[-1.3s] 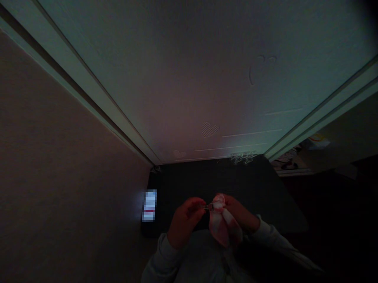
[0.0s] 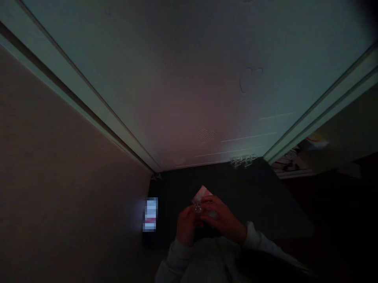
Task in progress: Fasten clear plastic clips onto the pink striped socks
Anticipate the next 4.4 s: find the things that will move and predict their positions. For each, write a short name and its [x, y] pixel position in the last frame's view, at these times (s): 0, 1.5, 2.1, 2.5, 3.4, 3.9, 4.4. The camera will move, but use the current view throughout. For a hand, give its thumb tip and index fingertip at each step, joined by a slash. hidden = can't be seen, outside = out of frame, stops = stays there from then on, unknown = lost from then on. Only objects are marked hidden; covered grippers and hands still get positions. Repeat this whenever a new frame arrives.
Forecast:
pink and white striped cloth: [203, 200] [208, 205] stops
small clear stemmed glass: [197, 209] hidden [252, 163] [251, 163] hidden hidden hidden
left hand: [200, 207]/[202, 209] [184, 229]/[179, 215] stops

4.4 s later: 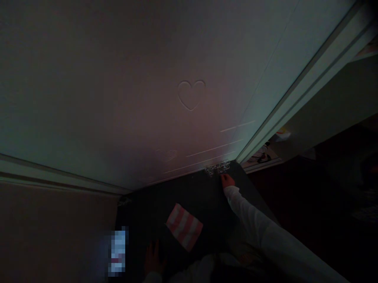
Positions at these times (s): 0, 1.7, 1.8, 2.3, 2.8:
right hand: [221, 174]/[221, 172] [220, 173]/[221, 171] [220, 174]/[221, 171] [217, 186]/[217, 183] [216, 195]/[216, 191]

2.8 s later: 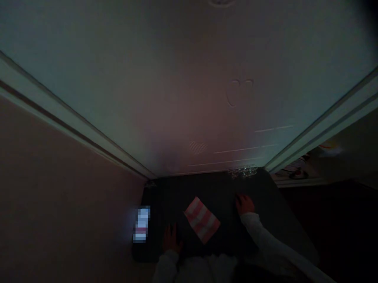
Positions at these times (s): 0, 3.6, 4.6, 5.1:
pink and white striped cloth: [202, 219] [191, 244] [196, 247] [196, 252]
small clear stemmed glass: [154, 185] hidden [192, 242] [193, 247]
left hand: [178, 245]/[175, 225] [189, 241]/[190, 233] [188, 250]/[190, 239] [190, 261]/[193, 245]
right hand: [236, 198]/[236, 194] [196, 229]/[193, 227] [195, 240]/[195, 237] [198, 230]/[194, 236]

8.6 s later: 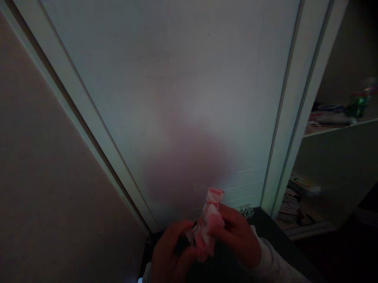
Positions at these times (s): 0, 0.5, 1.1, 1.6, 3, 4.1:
pink and white striped cloth: [209, 222] [213, 191] [219, 204] [214, 203] [215, 211] [221, 210]
small clear stemmed glass: [196, 232] [198, 205] [210, 226] [198, 222] [199, 216] [198, 220]
left hand: [197, 246]/[194, 229] [196, 225]/[198, 226] [217, 248]/[213, 232] [194, 227]/[203, 239] [192, 243]/[182, 207] [195, 231]/[196, 217]
right hand: [206, 226]/[207, 231] [223, 196]/[204, 185] [225, 202]/[209, 200] [211, 223]/[201, 211] [208, 220]/[209, 222] [214, 224]/[207, 229]

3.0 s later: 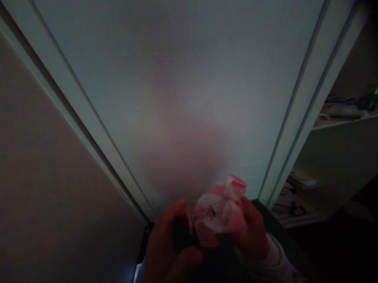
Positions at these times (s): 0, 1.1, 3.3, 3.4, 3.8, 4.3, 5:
pink and white striped cloth: [221, 209] [227, 207] hidden [232, 220] [240, 229] [233, 237] [226, 246]
small clear stemmed glass: [203, 215] [201, 218] [222, 230] [222, 234] [217, 242] [204, 236] [215, 237]
left hand: [196, 249]/[183, 204] [198, 233]/[199, 216] [220, 262]/[222, 249] [220, 262]/[219, 250] [216, 261]/[213, 242] [186, 232]/[200, 249] [210, 262]/[211, 246]

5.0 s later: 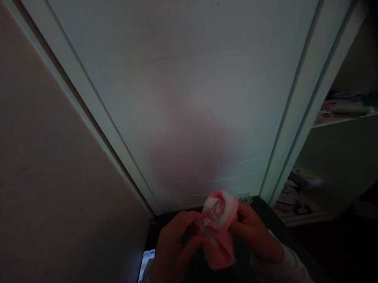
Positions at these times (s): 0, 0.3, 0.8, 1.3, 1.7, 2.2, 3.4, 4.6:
pink and white striped cloth: [219, 224] [220, 227] [218, 220] [211, 220] [199, 228] [116, 258] [165, 260] [219, 220]
small clear stemmed glass: [210, 217] [209, 222] [203, 221] [199, 220] [184, 230] [97, 250] [142, 256] [208, 221]
left hand: [205, 235]/[207, 223] [201, 232]/[201, 231] [186, 217]/[196, 225] [191, 232]/[189, 215] [170, 251]/[172, 223] outside/[99, 243] [118, 275]/[134, 234] [199, 231]/[196, 217]
right hand: [218, 220]/[212, 210] [218, 231]/[214, 223] [212, 230]/[208, 227] [207, 227]/[203, 225] [193, 244]/[186, 254] unknown

